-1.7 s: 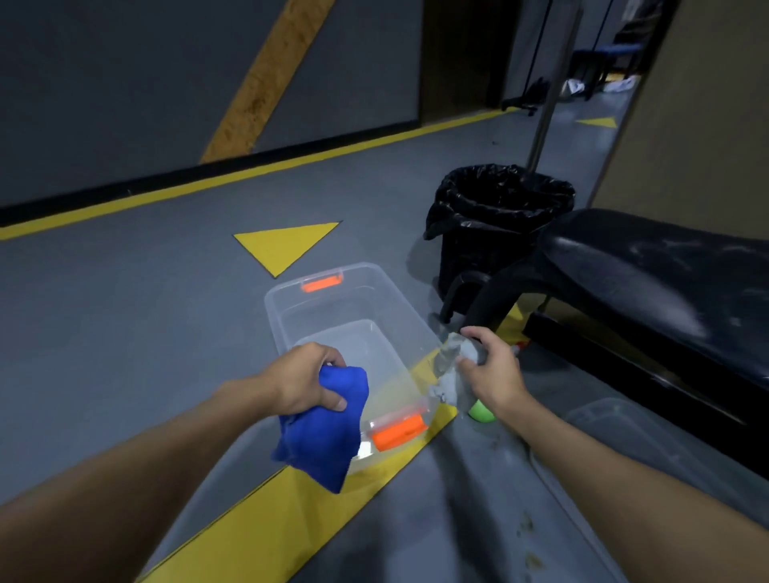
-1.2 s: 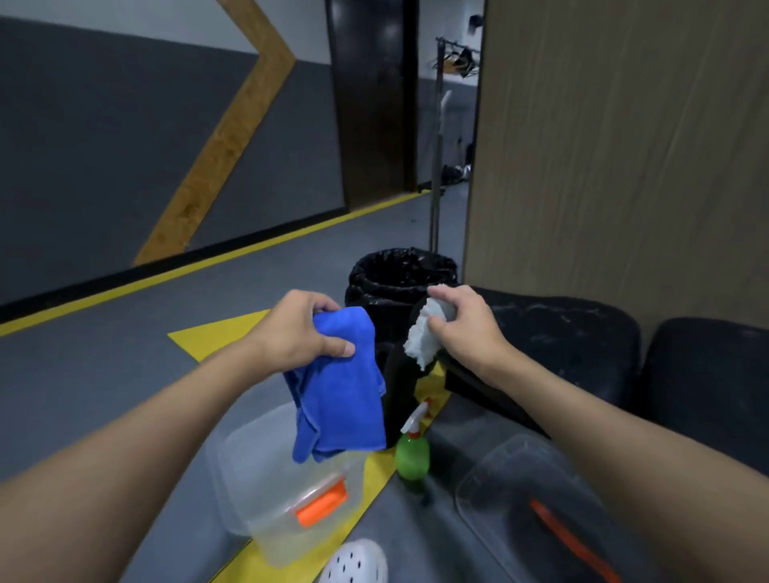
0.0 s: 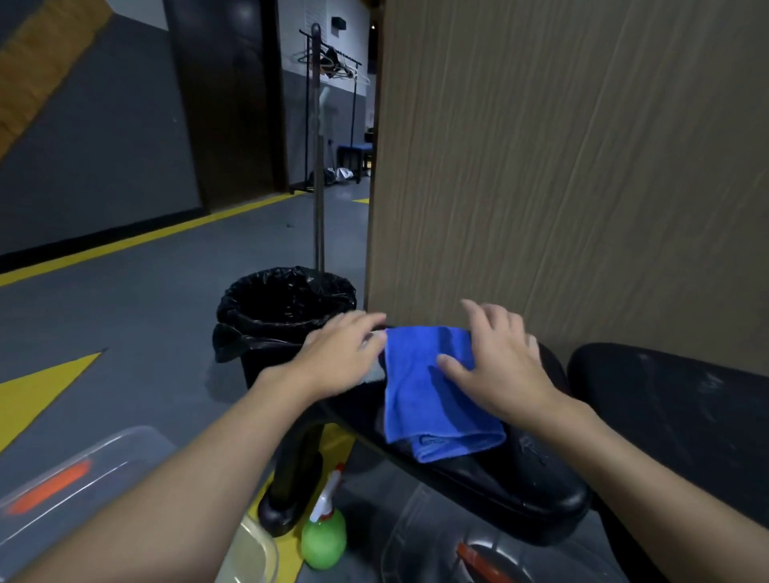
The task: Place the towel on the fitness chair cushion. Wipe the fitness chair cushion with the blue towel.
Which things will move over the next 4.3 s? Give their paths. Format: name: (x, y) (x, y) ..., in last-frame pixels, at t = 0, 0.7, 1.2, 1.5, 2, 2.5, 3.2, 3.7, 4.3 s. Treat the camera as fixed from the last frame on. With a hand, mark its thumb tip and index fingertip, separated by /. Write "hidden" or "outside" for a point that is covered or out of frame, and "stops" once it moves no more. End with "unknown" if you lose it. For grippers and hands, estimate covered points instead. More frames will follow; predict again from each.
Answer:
blue towel: (435, 393) (430, 395) (437, 372) (447, 423) (455, 353) (467, 438) (491, 367) (510, 439) (486, 353)
light gray cloth: (374, 361) (370, 351) (377, 351) (385, 353) (386, 355) (393, 354) (393, 355) (392, 355) (383, 350)
left hand: (386, 329)/(384, 315) (353, 347)/(368, 326) (368, 345)/(378, 332) (379, 343)/(387, 332) (386, 348)/(394, 328) (396, 351)/(402, 332) (391, 353)/(401, 335) (390, 353)/(399, 336) (382, 346)/(386, 333)
right hand: (439, 355)/(461, 302) (385, 376)/(395, 354) (399, 360)/(407, 341) (402, 426)/(415, 385) (430, 334)/(434, 323) (433, 438)/(435, 393) (470, 351)/(468, 332) (489, 423)/(486, 378) (460, 339)/(460, 323)

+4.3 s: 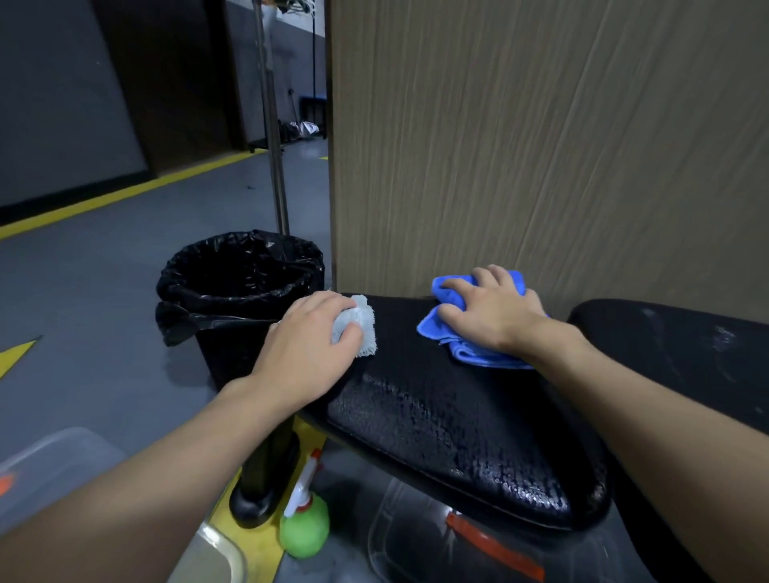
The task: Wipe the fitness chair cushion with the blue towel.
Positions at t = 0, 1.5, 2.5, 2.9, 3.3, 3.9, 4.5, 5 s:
blue towel: (477, 320) (467, 374) (390, 406) (439, 423) (489, 447) (549, 439) (516, 322) (435, 316)
light gray cloth: (354, 325) (357, 324) (353, 318) (355, 321) (337, 309) (312, 331) stops
left hand: (353, 321)/(357, 303) (341, 320)/(360, 307) (330, 327)/(356, 314) (337, 334)/(355, 320) (372, 336)/(383, 322) (425, 352)/(427, 326) (414, 328)/(405, 317) (397, 334)/(385, 299)
right hand: (446, 305)/(445, 286) (438, 355)/(432, 315) (336, 433)/(380, 360) (422, 513)/(437, 410) (472, 536)/(483, 431) (516, 423)/(543, 372) (495, 305)/(503, 287) (405, 301)/(401, 284)

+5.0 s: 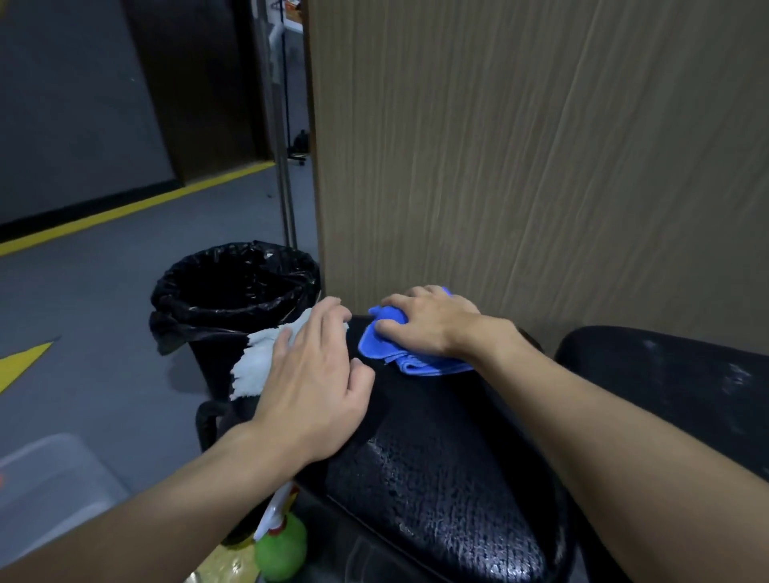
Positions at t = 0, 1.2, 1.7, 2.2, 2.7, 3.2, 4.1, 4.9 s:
blue towel: (412, 339) outside (627, 387) (660, 427) outside (680, 381) outside (742, 404)
left hand: (355, 361)/(350, 322) (554, 417)/(575, 389) (584, 435)/(577, 404) (588, 436)/(587, 396) (612, 447)/(622, 422) (640, 461)/(622, 411) (644, 472)/(635, 430) (758, 515)/(686, 430)
right hand: (377, 323)/(380, 303) (667, 572)/(621, 456) (589, 369)/(578, 338) (614, 410)/(599, 372) outside/(672, 497) (645, 361)/(633, 332) outside/(744, 514) (722, 388)/(694, 351)

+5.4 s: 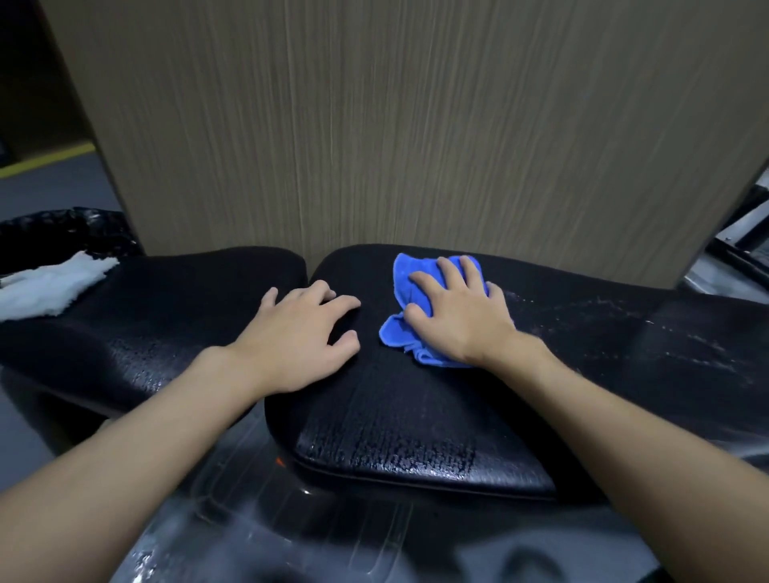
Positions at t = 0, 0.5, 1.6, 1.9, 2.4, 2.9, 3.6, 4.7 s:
blue towel: (436, 310) (457, 406) (513, 381) (535, 412) (494, 279) (527, 338) (535, 310) (599, 377)
left hand: (358, 331)/(360, 302) (378, 325)/(382, 305) (434, 341)/(434, 310) (450, 347)/(454, 322) (468, 349)/(464, 334) (470, 351)/(466, 335) (500, 351)/(491, 326) (525, 351)/(516, 320)
right hand: (411, 305)/(412, 279) (434, 394)/(425, 337) (498, 376)/(481, 329) (520, 400)/(491, 342) (481, 269)/(479, 252) (508, 334)/(497, 300) (524, 303)/(514, 275) (582, 362)/(560, 318)

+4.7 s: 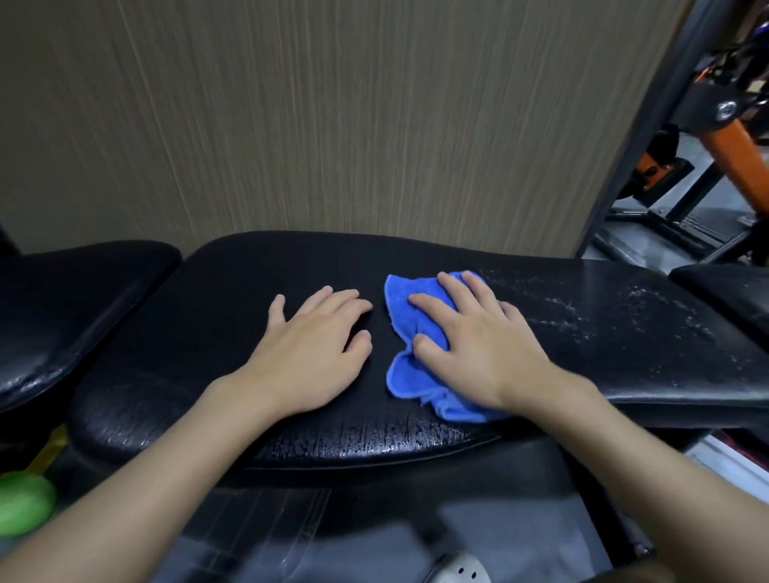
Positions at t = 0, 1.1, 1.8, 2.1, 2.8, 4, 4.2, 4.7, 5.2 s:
blue towel: (442, 346) (485, 375) (486, 285) (525, 372) (508, 271) (553, 281) (588, 329) (590, 304) (601, 296)
left hand: (366, 325)/(370, 297) (410, 319)/(407, 286) (408, 320)/(409, 289) (423, 319)/(425, 289) (453, 316)/(449, 286) (499, 318)/(497, 287) (500, 317)/(497, 289) (548, 326)/(540, 293) (550, 324)/(544, 291)
right hand: (420, 332)/(413, 291) (470, 364)/(455, 314) (469, 277)/(465, 256) (511, 363)/(494, 315) (495, 260)/(491, 247) (541, 270)/(532, 254) (579, 318)/(561, 287) (576, 293)/(566, 263) (591, 285)/(581, 261)

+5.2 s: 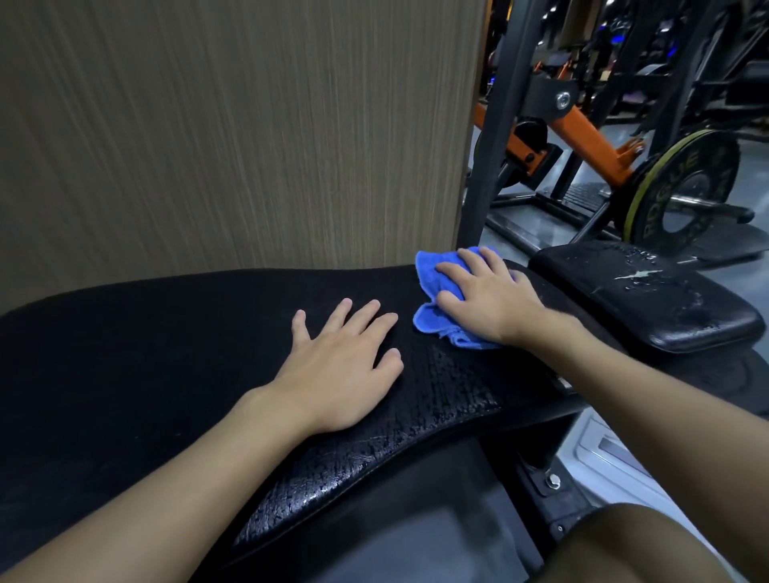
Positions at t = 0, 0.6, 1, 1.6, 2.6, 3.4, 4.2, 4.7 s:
blue towel: (459, 298) (499, 318) (488, 277) (582, 366) (518, 302) (457, 275) (241, 288) (75, 309)
left hand: (396, 345)/(395, 308) (438, 341)/(433, 302) (438, 341)/(434, 301) (437, 338)/(434, 302) (436, 336)/(432, 300) (321, 328)/(328, 296) (55, 366)/(86, 325) outside
right hand: (444, 290)/(438, 265) (483, 306)/(472, 274) (477, 266)/(472, 248) (541, 314)/(536, 277) (518, 267)/(529, 266) (442, 266)/(443, 263) (215, 278)/(234, 276) (29, 307)/(66, 299)

